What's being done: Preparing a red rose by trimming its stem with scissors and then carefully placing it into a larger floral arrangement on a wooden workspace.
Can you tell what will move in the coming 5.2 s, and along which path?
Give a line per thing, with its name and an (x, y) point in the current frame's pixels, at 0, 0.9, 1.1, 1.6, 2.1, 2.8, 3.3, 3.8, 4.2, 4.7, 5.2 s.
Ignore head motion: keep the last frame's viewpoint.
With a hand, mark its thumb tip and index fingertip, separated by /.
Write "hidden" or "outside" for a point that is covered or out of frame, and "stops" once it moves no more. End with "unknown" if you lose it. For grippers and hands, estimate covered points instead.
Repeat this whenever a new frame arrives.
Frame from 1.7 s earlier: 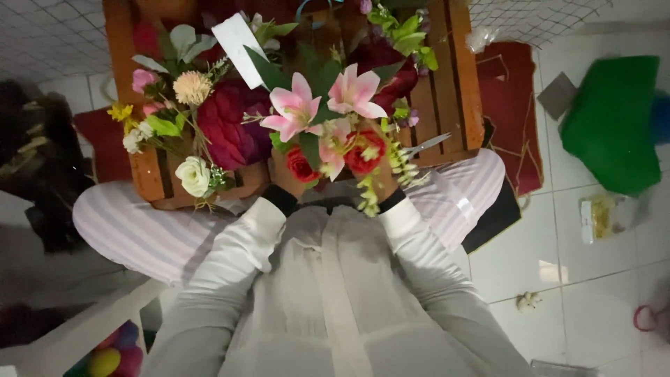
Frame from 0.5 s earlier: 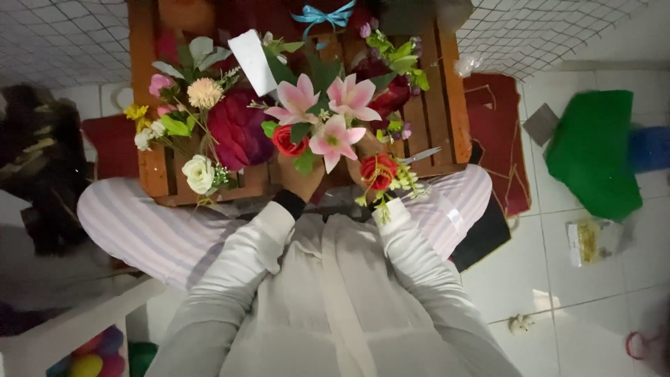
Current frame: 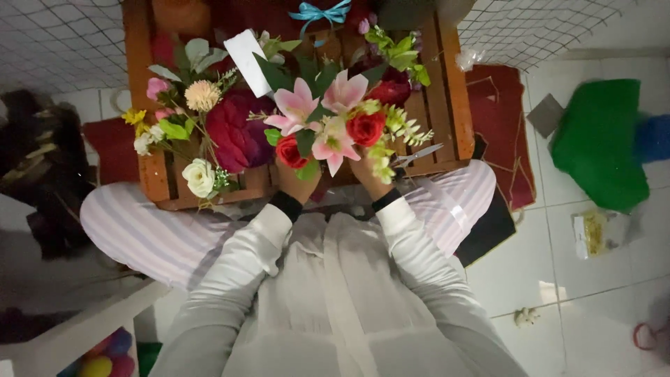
bouquet of pink lilies and red roses: (327, 121) (328, 124) (330, 126) (332, 121) (333, 127) (335, 128) (332, 123) (331, 119) (313, 115) (302, 108) (306, 131)
left hand: (315, 154)/(305, 136) (324, 151)/(307, 126) (329, 152)/(310, 132) (319, 162)/(310, 139) (317, 159)/(310, 135) (308, 157)/(303, 133) (306, 152)/(302, 128) (275, 165)/(281, 164) (271, 169)/(271, 180) (328, 180)/(329, 162) (343, 168)/(345, 154)
right hand: (346, 143)/(348, 136) (345, 158)/(358, 134) (346, 158)/(368, 133) (350, 148)/(364, 125) (346, 153)/(355, 133) (362, 155)/(373, 133) (373, 165)/(368, 149) (330, 185)/(335, 187) (311, 182)/(310, 183) (376, 117)/(368, 108) (347, 41)/(341, 23)

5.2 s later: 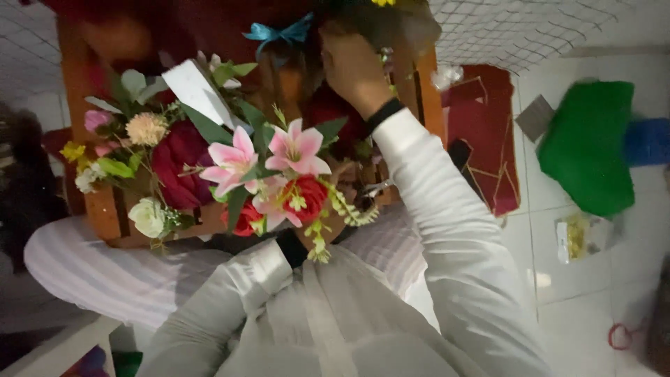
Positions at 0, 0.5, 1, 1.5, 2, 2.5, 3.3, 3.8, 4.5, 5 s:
bouquet of pink lilies and red roses: (270, 173) (291, 180) (290, 187) (286, 199) stops
single red rose: hidden hidden (350, 53) (485, 121) (376, 258) (304, 277) (285, 269) (278, 260) (283, 256) (290, 251)
left hand: (322, 191)/(325, 175) (280, 207)/(284, 196) (362, 201)/(365, 192) (358, 230)/(363, 217) (342, 273)/(353, 248) (283, 266)/(297, 272) (273, 259)/(285, 256) (268, 255)/(277, 252) (258, 261)/(271, 265) (263, 266)/(269, 266)
right hand: (325, 53)/(318, 31) (351, 47)/(350, 35) (374, 70)/(366, 58) (490, 150)/(505, 134) (386, 266)/(387, 267) (343, 298)/(331, 303) (289, 294)/(286, 295) (269, 304)/(285, 271) (295, 270)/(297, 276) (308, 257)/(310, 272)

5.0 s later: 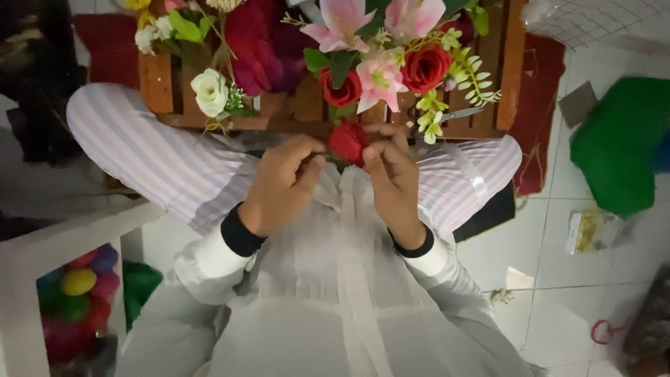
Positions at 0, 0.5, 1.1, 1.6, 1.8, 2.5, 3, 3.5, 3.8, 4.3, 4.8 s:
single red rose: (349, 141) (349, 148) (358, 158) (381, 161) (377, 152) (374, 144) (368, 139) (358, 136) (348, 135) (354, 141) (351, 141)
black-handled scissors: (450, 115) (450, 115) (450, 115) (443, 125) (442, 139) (460, 180) (530, 196) (380, 188) (375, 180) (377, 180) (368, 180)
left hand: (319, 152)/(322, 156) (322, 161)/(323, 171) (334, 176)/(339, 178) (353, 180)/(363, 178) (349, 178)/(359, 174) (351, 167)/(363, 169) (353, 152)/(315, 185) (340, 162)/(328, 171) (334, 165)/(329, 174) (337, 170)/(338, 180) (338, 169)/(339, 187)
right hand: (370, 147)/(364, 170) (350, 158)/(354, 160) (402, 153)/(411, 130) (414, 154)/(420, 134) (429, 163)/(426, 164) (458, 198)/(461, 180) (493, 201)/(514, 187) (387, 212)/(390, 180) (387, 201)/(386, 172) (388, 201)/(385, 170) (363, 209)/(371, 178)

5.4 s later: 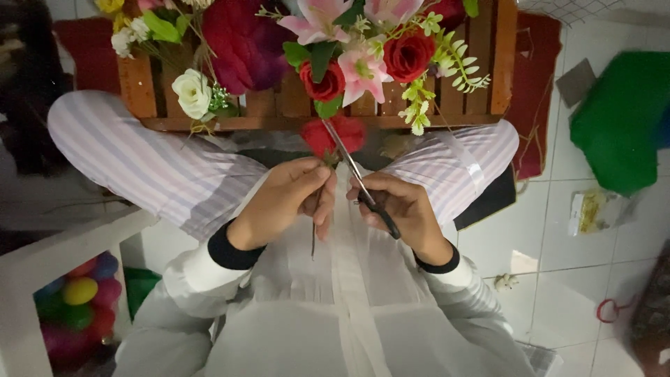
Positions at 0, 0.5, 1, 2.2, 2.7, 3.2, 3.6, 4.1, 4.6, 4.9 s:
single red rose: (333, 136) (335, 134) (337, 136) (358, 169) (368, 172) (377, 170) (378, 166) (375, 161) (385, 157) (386, 178)
black-handled scissors: (358, 180) (354, 171) (350, 169) (363, 195) (372, 191) (381, 194) (382, 189) (412, 199) (476, 102) (475, 88)
left hand: (325, 169)/(333, 192) (329, 166)/(334, 190) (330, 168)/(333, 193) (340, 197)/(336, 219) (347, 198)/(346, 220) (354, 190)/(352, 214) (356, 188)/(352, 211) (353, 181)/(354, 202) (363, 181)/(362, 199) (358, 193)/(370, 198)
right hand: (363, 218)/(357, 184) (358, 204)/(363, 172) (345, 204)/(357, 173) (358, 215)/(373, 196) (358, 223)/(379, 196) (357, 227)/(373, 202) (360, 213)/(383, 195) (391, 215)/(400, 201) (467, 119)/(478, 105) (472, 104)/(476, 96)

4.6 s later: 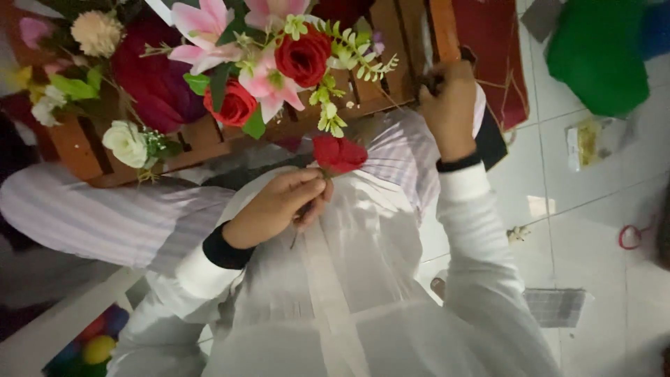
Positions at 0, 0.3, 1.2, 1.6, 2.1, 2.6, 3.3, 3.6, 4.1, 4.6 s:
bouquet of pink lilies and red roses: (260, 54) (260, 54) (260, 54) (260, 54) (260, 54) (260, 54) (260, 54) (289, 17) (290, 10) (293, 38)
single red rose: (339, 154) (340, 178) (295, 170) (275, 157) (283, 186) (280, 162) (267, 151) stops
black-handled scissors: (431, 71) (423, 59) (404, 69) stops
left hand: (321, 184)/(324, 202) (315, 199)/(327, 202) (281, 178)/(302, 184) (253, 171)/(278, 168) (269, 179)/(282, 160) (267, 162)/(282, 148) (253, 163)/(273, 145) (259, 168)/(274, 145) (266, 174)/(272, 149) (268, 174)/(275, 149)
right hand: (430, 90)/(437, 73) (428, 75)/(431, 64) (310, 179)/(305, 197) (305, 188)/(299, 201) (295, 182)/(283, 166) (282, 165)/(276, 132) (291, 130)/(271, 121) (310, 93)/(336, 66) (317, 79)/(319, 32) (328, 80)/(330, 41)

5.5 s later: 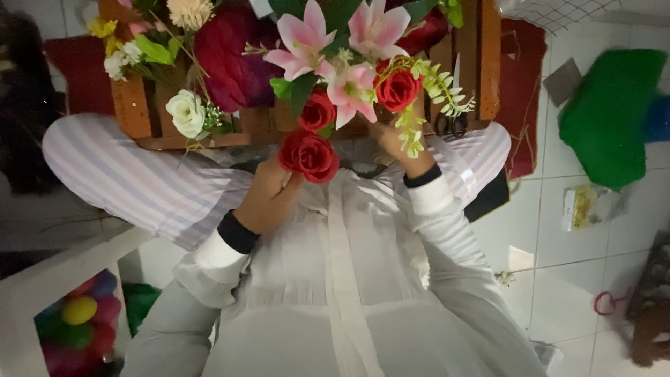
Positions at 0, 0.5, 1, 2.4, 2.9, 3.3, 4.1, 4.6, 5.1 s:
single red rose: (309, 156) (312, 160) (324, 172) (324, 172) (319, 173) (319, 181) stops
left hand: (297, 165)/(317, 146) (301, 168)/(324, 158) (310, 174)/(333, 167) (319, 176)/(323, 157) (308, 170)/(321, 153) (307, 171)/(323, 158) (319, 178)/(328, 170) (305, 173)/(325, 165) (315, 175)/(328, 177)
right hand: (361, 106)/(381, 70) (357, 153)/(353, 135) (328, 173)/(326, 142) (335, 166)/(333, 149) (337, 167)/(333, 143) (326, 175)/(324, 150) (329, 175)/(334, 158) (332, 169)/(331, 163) (325, 173)/(330, 162)

